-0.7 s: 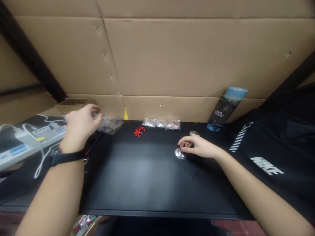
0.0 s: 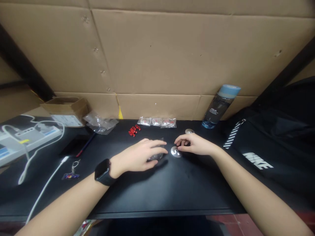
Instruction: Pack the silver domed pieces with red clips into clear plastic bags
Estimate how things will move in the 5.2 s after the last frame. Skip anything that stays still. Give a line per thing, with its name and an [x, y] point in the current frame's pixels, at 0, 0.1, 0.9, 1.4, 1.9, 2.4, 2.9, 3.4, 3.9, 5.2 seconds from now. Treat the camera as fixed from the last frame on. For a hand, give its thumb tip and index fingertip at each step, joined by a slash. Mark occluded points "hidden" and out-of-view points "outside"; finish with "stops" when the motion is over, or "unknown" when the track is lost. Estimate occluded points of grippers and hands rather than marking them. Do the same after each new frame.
silver domed piece: [176, 151] [176, 151] [176, 152] [177, 151] [177, 151] [179, 151] [180, 144] [177, 142] [178, 141] [174, 145]
red loop clip: hidden hidden hidden [136, 134] [148, 145] [149, 146] [149, 145] [147, 143] [147, 143] [149, 145]
left hand: [157, 159]/[167, 153] [154, 155]/[165, 143] [131, 136]/[134, 135] [136, 133]/[136, 135] [147, 143]/[150, 145] stops
right hand: [178, 149]/[175, 145] [179, 149]/[175, 145] [179, 160]/[173, 150] [179, 159]/[173, 148] [180, 160]/[175, 149] [181, 160]/[179, 148] [180, 146]/[175, 142] [179, 140]/[174, 142] [182, 141]/[180, 146] [178, 142]/[172, 143]

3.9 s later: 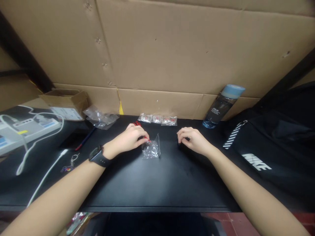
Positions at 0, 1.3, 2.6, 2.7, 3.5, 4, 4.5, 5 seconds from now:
silver domed piece: [179, 139] [175, 143] [171, 140] [169, 140] [167, 144] [165, 145] stops
red loop clip: [148, 140] [149, 142] [156, 140] [162, 142] [166, 146] [162, 144] stops
left hand: [148, 140]/[148, 141] [148, 141]/[148, 142] [156, 141]/[156, 140] [160, 142]/[161, 141] [163, 144]/[163, 145] stops
right hand: [182, 139]/[180, 145] [179, 141]/[173, 141] [172, 146]/[168, 134] [171, 150]/[169, 132] [166, 156]/[170, 134] [165, 156]/[168, 136] stops

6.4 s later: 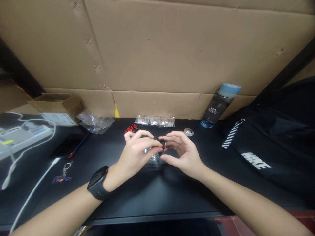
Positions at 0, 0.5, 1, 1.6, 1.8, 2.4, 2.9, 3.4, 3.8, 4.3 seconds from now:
red loop clip: [162, 148] [161, 150] [158, 148] [156, 148] [157, 150] [160, 146] [155, 145] [159, 144] [161, 147] [166, 145]
left hand: [160, 147]/[161, 148] [160, 149]/[161, 149] [157, 146]/[159, 148] [158, 148]/[161, 151] [159, 148]/[160, 152] [161, 149]/[160, 134] [162, 152]/[161, 137] [160, 154]/[167, 143] [157, 153]/[167, 146] [159, 155]/[163, 145]
right hand: [163, 160]/[168, 137] [162, 161]/[167, 138] [162, 161]/[166, 140] [162, 160]/[162, 143] [161, 160]/[165, 138] [163, 154]/[167, 134] [166, 152]/[164, 140] [166, 147]/[164, 145] [168, 148]/[166, 148] [173, 145]/[172, 146]

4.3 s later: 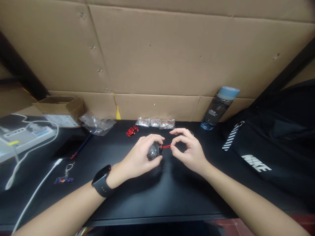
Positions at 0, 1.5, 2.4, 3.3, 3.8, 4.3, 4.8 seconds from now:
silver domed piece: [159, 149] [161, 136] [154, 139] stops
silver domed piece: [190, 132] [190, 132] [189, 134] [189, 133] [188, 139] [184, 139] [174, 142]
red loop clip: [166, 147] [159, 130] [153, 135] [151, 137] [151, 137] [151, 137] hidden
red loop clip: hidden hidden hidden hidden [136, 130] [136, 132] [152, 138]
left hand: [159, 156]/[163, 147] [155, 146]/[162, 134] [152, 143]/[155, 137] [137, 137]/[138, 131] [133, 134]/[136, 133] [136, 128]/[137, 129] [153, 138]/[150, 136]
right hand: [173, 146]/[173, 148] [185, 133]/[185, 132] [189, 137]/[186, 129] [191, 137]/[188, 129] [187, 143]/[180, 139] [181, 142]/[176, 139] [174, 149]/[170, 141]

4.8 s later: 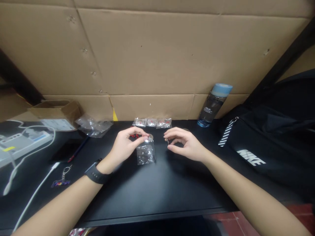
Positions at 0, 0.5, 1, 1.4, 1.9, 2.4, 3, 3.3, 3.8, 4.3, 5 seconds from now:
silver domed piece: [168, 140] [163, 148] [160, 149] [161, 147] [161, 147] [160, 147] [159, 147] stops
red loop clip: [147, 138] [152, 144] [158, 147] [160, 150] [160, 151] [160, 150] [160, 151] [158, 150] [155, 149] stops
left hand: [148, 137]/[146, 136] [153, 145]/[149, 145] [155, 147]/[158, 147] [158, 150]/[160, 150] [157, 150]/[160, 151] [157, 149]/[159, 151] [158, 149]/[159, 150] stops
right hand: [169, 147]/[164, 139] [165, 153]/[160, 144] [164, 157]/[159, 144] [164, 157]/[161, 143] [163, 157]/[161, 144] [163, 159]/[161, 140] [162, 160]/[160, 141] [162, 160]/[160, 143] [160, 160]/[159, 144] [159, 161]/[159, 143] [159, 159]/[160, 141]

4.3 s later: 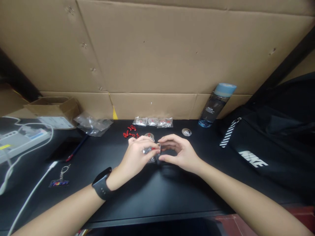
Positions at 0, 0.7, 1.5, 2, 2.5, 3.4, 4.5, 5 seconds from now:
left hand: [157, 149]/[159, 151] [157, 148]/[158, 150] [157, 150]/[159, 150] [158, 149]/[159, 150] [157, 150]/[159, 150] [161, 149]/[156, 138] [158, 159]/[163, 144] [158, 160]/[163, 145]
right hand: [161, 161]/[161, 143] [161, 160]/[162, 141] [160, 160]/[160, 146] [159, 159]/[161, 145] [160, 158]/[162, 147] [162, 156]/[163, 146] [166, 150]/[162, 149] [166, 152]/[162, 151]

